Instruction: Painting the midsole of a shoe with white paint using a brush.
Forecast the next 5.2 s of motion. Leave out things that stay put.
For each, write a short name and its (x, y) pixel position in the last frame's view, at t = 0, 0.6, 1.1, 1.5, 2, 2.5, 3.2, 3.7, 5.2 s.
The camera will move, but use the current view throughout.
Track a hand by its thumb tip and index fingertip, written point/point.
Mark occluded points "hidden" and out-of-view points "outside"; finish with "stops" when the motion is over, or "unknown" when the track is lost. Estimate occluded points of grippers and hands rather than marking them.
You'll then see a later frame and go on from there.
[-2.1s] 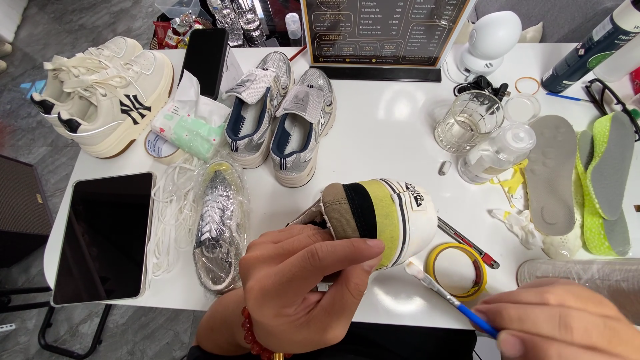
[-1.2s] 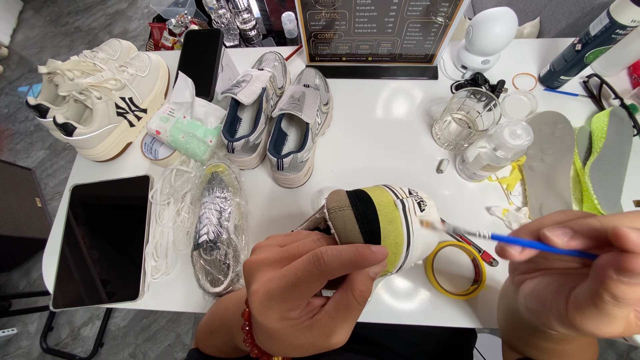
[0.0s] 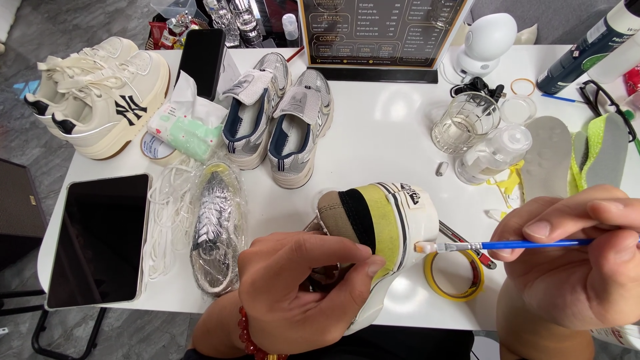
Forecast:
brown and black Vans sneaker with yellow masking tape: (376, 228) (367, 219) (368, 221) (371, 220) (371, 218) (369, 213) (376, 214) (378, 217) (387, 231)
blue-handled paintbrush: (530, 244) (511, 270) (517, 258) (512, 257) (509, 252) (510, 253) (510, 252) (506, 263) (525, 230)
left hand: (374, 258)/(357, 249) (365, 253)/(353, 244) (372, 250)/(352, 250) (376, 252)/(356, 255) (375, 248)/(359, 250) (379, 253)/(360, 249) (386, 258)/(372, 254) (389, 260)/(372, 260) (398, 268)/(381, 276)
right hand: (635, 242)/(598, 202) (620, 281)/(577, 246) (627, 278)/(592, 237) (619, 273)/(585, 232) (616, 267)/(583, 229) (611, 274)/(588, 233) (610, 266)/(585, 229) (611, 265)/(578, 238) (593, 211)/(562, 194)

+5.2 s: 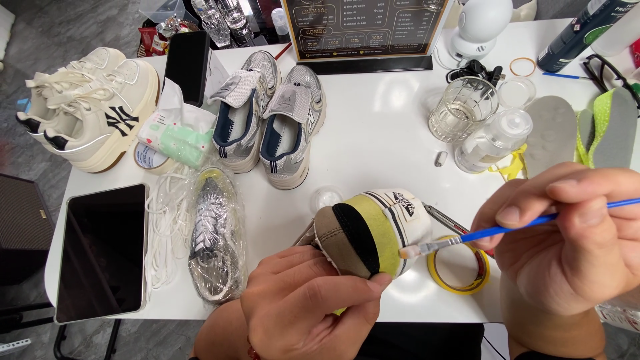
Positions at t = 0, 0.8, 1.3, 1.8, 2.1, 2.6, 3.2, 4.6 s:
brown and black Vans sneaker with yellow masking tape: (370, 236) (381, 250) (381, 257) (383, 261) (385, 263) (384, 263) (383, 263) (376, 257)
blue-handled paintbrush: (520, 224) (536, 210) (537, 216) (536, 220) (537, 206) (533, 201) (532, 209) (500, 295)
left hand: (384, 273)/(362, 284) (386, 304)/(376, 310) (392, 309)/(379, 314) (397, 318)/(383, 324) (396, 329)/(389, 325) (393, 333)/(391, 325) (390, 332)/(389, 324) (395, 303)/(379, 317)
right hand: (590, 200)/(557, 183) (609, 186)/(563, 190) (610, 188)/(567, 194) (603, 197)/(562, 197) (605, 178)/(561, 189) (585, 180)/(551, 189) (591, 184)/(555, 195) (604, 304)/(591, 284)

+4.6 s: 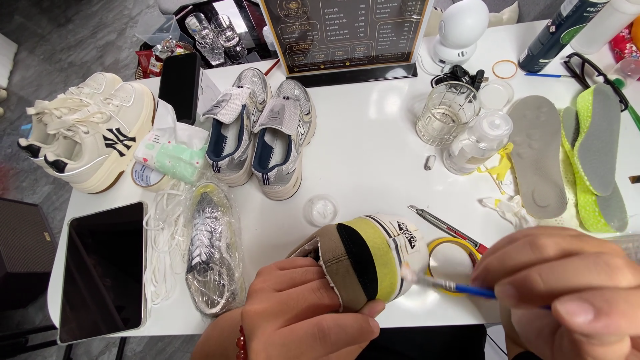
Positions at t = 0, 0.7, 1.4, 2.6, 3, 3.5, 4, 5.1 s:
brown and black Vans sneaker with yellow masking tape: (364, 261) (367, 263) (367, 262) (355, 253) (357, 251) (358, 254) (353, 250) (358, 238)
blue-handled paintbrush: (488, 293) (496, 286) (494, 294) (454, 309) (485, 267) (513, 230) (511, 256) (539, 173)
left hand: (384, 306)/(367, 319) (384, 310)/(366, 323) (381, 313)/(367, 324) (349, 270)/(329, 276) (347, 269)/(327, 264) (344, 270)/(326, 265) (340, 277)/(326, 275) (339, 263)/(332, 224)
right hand: (587, 297)/(573, 277) (597, 284)/(578, 264) (507, 294)/(519, 280) (474, 327)/(478, 313) (584, 293)/(549, 252) (593, 211)/(549, 195) (624, 283)/(574, 247) (600, 159)/(561, 162)

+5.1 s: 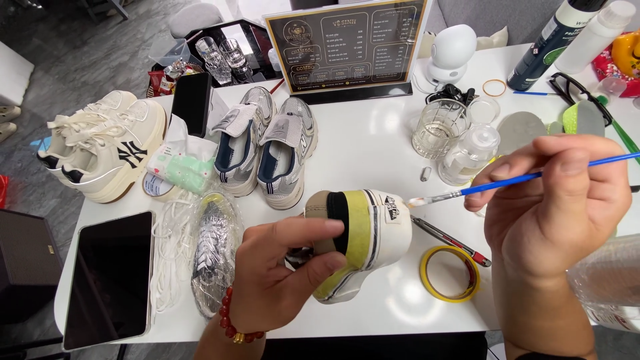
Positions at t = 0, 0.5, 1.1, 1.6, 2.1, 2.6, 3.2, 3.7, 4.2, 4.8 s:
brown and black Vans sneaker with yellow masking tape: (358, 236) (343, 206) (356, 215) (372, 219) (376, 225) (361, 213) (372, 224) (321, 206) (329, 219) (328, 228)
blue-handled paintbrush: (524, 178) (537, 189) (505, 233) (506, 214) (521, 204) (511, 223) (533, 203) (511, 229) (486, 235) (464, 292)
left hand: (340, 260)/(334, 222) (295, 179)/(277, 120) (312, 197)/(283, 135) (334, 219)/(308, 154) (349, 223)/(323, 161) (318, 198)/(291, 144) (341, 214)/(318, 159) (281, 197)/(259, 170) (305, 210)/(276, 198) (308, 218)/(279, 209)
right hand: (576, 164)/(543, 168) (624, 179)/(573, 171) (546, 238)/(528, 220) (575, 226)/(544, 200) (581, 190)/(546, 193) (509, 209)/(503, 196) (584, 181)/(555, 184) (600, 240)/(545, 204) (531, 230)/(502, 212) (515, 317)/(495, 270)

